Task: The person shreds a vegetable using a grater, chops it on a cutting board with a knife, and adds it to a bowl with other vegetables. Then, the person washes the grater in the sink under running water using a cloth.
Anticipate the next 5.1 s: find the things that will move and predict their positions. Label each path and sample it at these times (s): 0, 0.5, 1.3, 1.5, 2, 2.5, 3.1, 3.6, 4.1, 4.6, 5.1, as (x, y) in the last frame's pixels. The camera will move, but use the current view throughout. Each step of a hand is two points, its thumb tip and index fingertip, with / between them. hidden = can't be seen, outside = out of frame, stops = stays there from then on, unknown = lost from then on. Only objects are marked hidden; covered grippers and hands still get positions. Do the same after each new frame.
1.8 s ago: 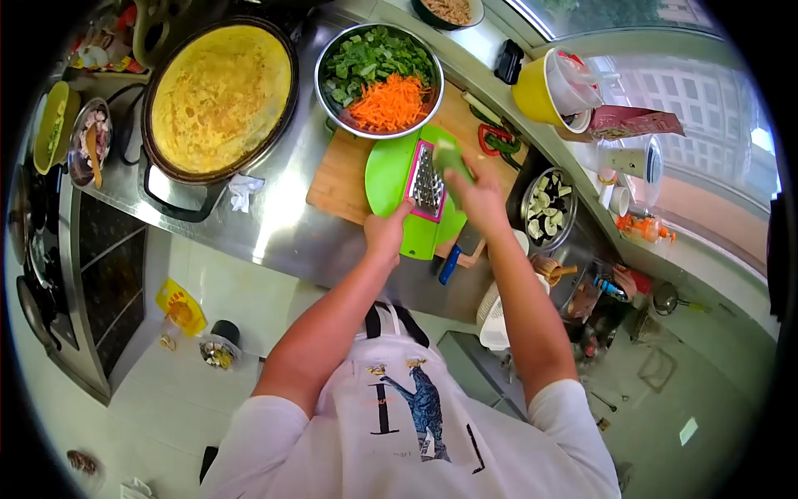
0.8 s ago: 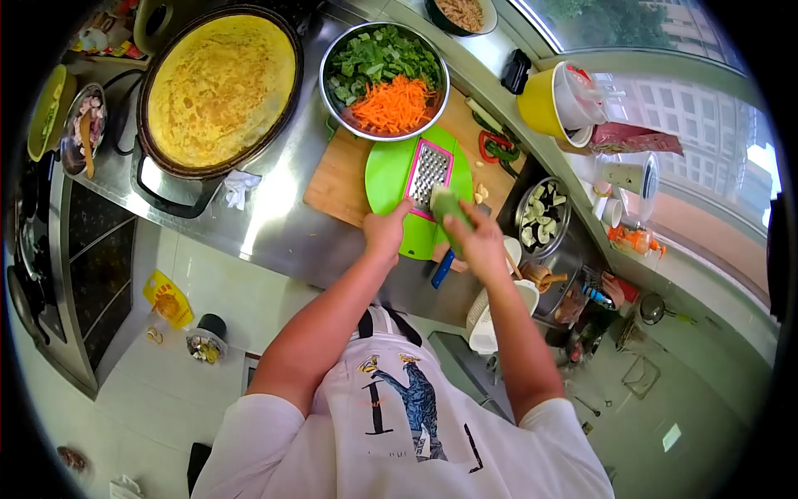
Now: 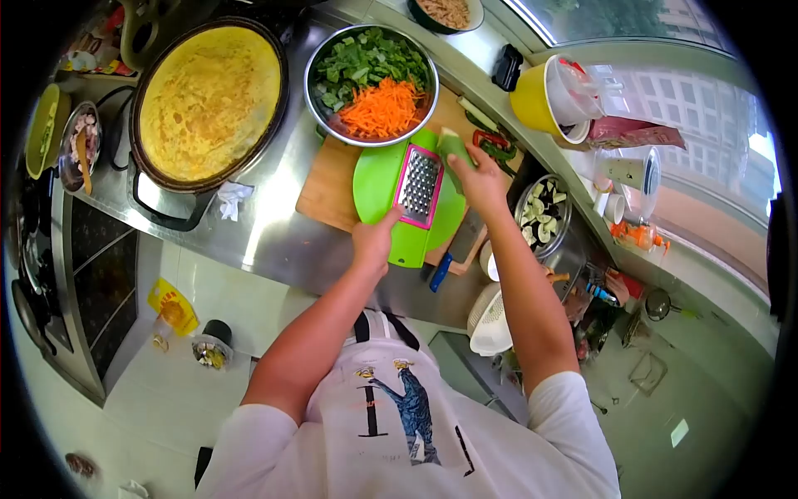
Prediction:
green zucchini piece: (453, 152) (451, 161) (436, 218) (431, 177) (433, 155) (432, 151) (438, 164) (435, 169) (440, 152) (443, 147) (439, 195)
right hand: (451, 154)/(462, 148) (455, 160)/(465, 154) (435, 221)/(445, 205) (431, 186)/(447, 172) (433, 155)/(442, 156) (436, 141)/(444, 143) (444, 158)/(448, 159) (440, 158)/(443, 165) (444, 133)/(445, 144) (447, 130)/(444, 137) (432, 209)/(448, 189)

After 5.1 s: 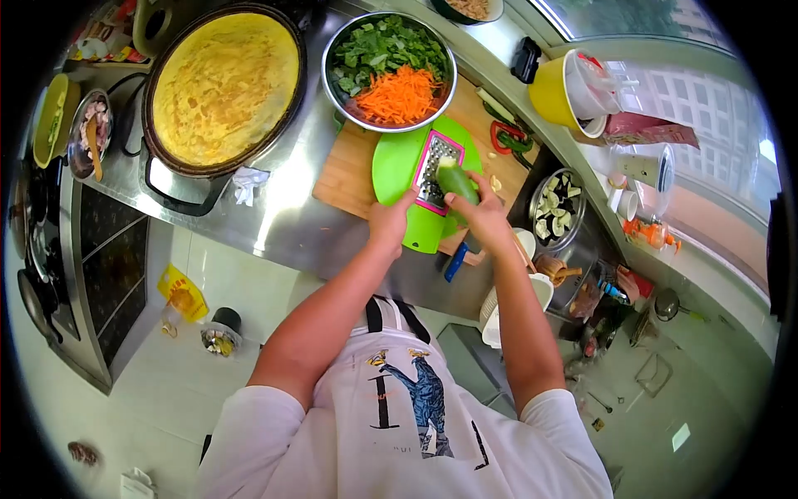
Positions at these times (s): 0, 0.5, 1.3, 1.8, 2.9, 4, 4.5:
green zucchini piece: (456, 183) (453, 144) (466, 138) (458, 125) (450, 205) (447, 151) (447, 137)
right hand: (450, 197)/(465, 179) (449, 149)/(466, 137) (460, 142)/(477, 134) (452, 123)/(470, 119) (442, 209)/(465, 191) (439, 150)/(457, 144) (444, 132)/(461, 126)

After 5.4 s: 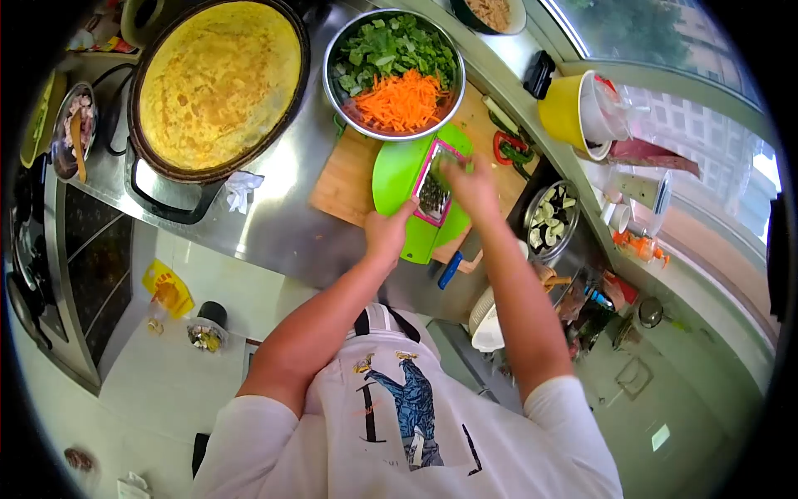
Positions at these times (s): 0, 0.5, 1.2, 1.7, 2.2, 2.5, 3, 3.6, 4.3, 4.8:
green grater with pink-framed blade: (425, 191) (430, 193) (431, 192) (439, 203) (459, 214) (517, 227) (485, 204) (468, 195) (443, 202) (441, 196)
green zucchini piece: (449, 167) (454, 147) (468, 144) (505, 234) (521, 263) (541, 276) (533, 280) (538, 286) (496, 240) (466, 209)
left hand: (415, 196)/(414, 197) (418, 201)/(418, 203) (418, 198)/(415, 199) (432, 215)/(426, 213) (459, 235)/(452, 231) (494, 265)/(476, 264) (484, 237)/(472, 244) (465, 202)/(458, 201) (438, 217)/(429, 208) (434, 210)/(431, 210)
right hand: (444, 164)/(460, 164) (451, 137)/(466, 138) (472, 130)/(477, 139) (523, 225)/(511, 219) (543, 258)/(528, 244) (564, 274)/(543, 261) (556, 277)/(535, 266) (559, 287)/(542, 276) (520, 232)/(497, 226) (464, 213)/(478, 199)

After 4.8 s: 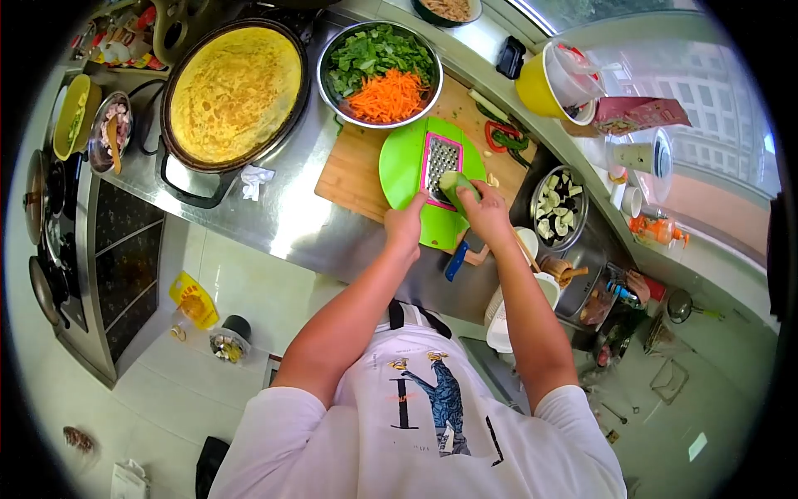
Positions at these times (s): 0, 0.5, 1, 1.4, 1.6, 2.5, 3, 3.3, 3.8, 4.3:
green grater with pink-framed blade: (433, 177) (428, 180) (433, 180) (434, 181) (430, 185) (429, 181) (430, 182) (434, 183) (449, 183) (436, 166)
green zucchini piece: (459, 190) (444, 145) (453, 181) (454, 185) (449, 152) (443, 169) (454, 151) (471, 153) (531, 218) (544, 281)
left hand: (425, 189)/(426, 193) (422, 187)/(422, 190) (420, 190)/(423, 196) (422, 191)/(422, 193) (422, 193)/(422, 195) (417, 188)/(418, 192) (419, 191)/(419, 192) (424, 190)/(423, 190) (448, 198)/(443, 194) (448, 182)/(443, 177)
right hand: (456, 192)/(472, 181) (438, 148)/(456, 138) (446, 186)/(465, 174) (449, 179)/(469, 170) (441, 156)/(460, 148) (433, 170)/(453, 166) (447, 148)/(464, 142) (474, 135)/(478, 145) (553, 204)/(525, 202) (564, 276)/(542, 269)

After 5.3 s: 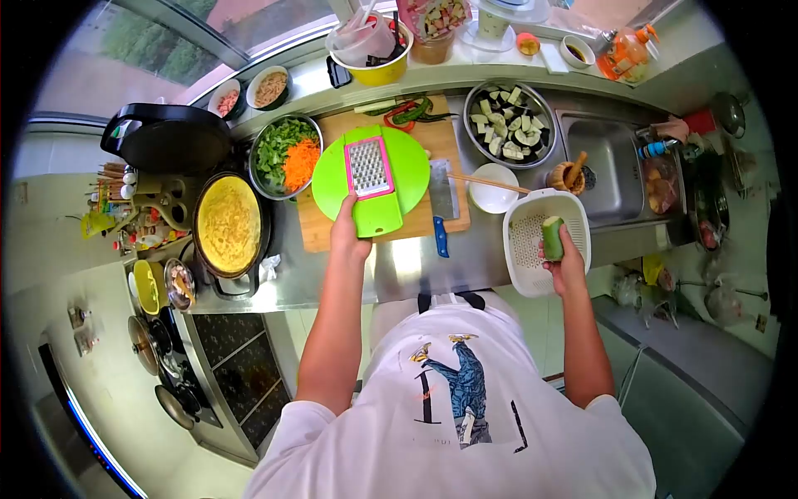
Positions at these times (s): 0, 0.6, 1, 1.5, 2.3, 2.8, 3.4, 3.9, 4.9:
green grater with pink-framed blade: (370, 177) (371, 184) (465, 171) (609, 196) (602, 188) (582, 161) stops
green zucchini piece: (552, 238) (538, 239) stops
pile of shredded zucchini: hidden hidden (361, 179) (361, 179) (361, 179) (361, 179) (362, 179) (362, 178) (291, 182)
left hand: (353, 192)/(359, 189) (354, 214)/(361, 202) (447, 205)/(446, 196) (604, 230)/(596, 226) (485, 220)/(483, 222) (409, 196)/(396, 185) (287, 202)/(288, 209) (290, 190)/(292, 190) (294, 199)/(292, 201)
right hand: (563, 226)/(547, 231) (529, 236)/(539, 243) (541, 224)/(540, 225) (626, 239)/(610, 224) (621, 198)/(614, 197) (636, 185)/(632, 184) (356, 197)/(376, 155) (356, 186)/(354, 163) (283, 179)/(273, 168)

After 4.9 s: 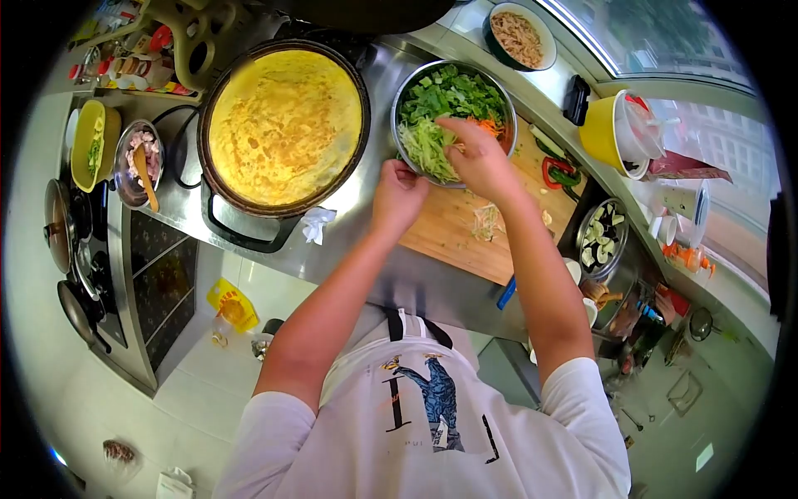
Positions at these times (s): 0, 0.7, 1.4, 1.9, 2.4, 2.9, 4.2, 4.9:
cleaver with blue handle: (509, 291) (509, 291) (509, 291) (558, 267) (550, 269) (552, 265) (567, 243) (548, 248)
left hand: (424, 175)/(413, 170) (457, 237)/(453, 205) (528, 202)/(534, 168) (514, 238)/(523, 203) (504, 235)/(514, 188) (485, 279)/(495, 262) (469, 254)/(470, 208) (506, 224)/(509, 176)
right hand: (445, 152)/(438, 123) (510, 195)/(510, 184) (525, 262)/(528, 259) (509, 285)/(527, 272) (510, 294)/(523, 278) (514, 287)/(520, 276) (527, 252)/(532, 241) (516, 266)/(511, 266)

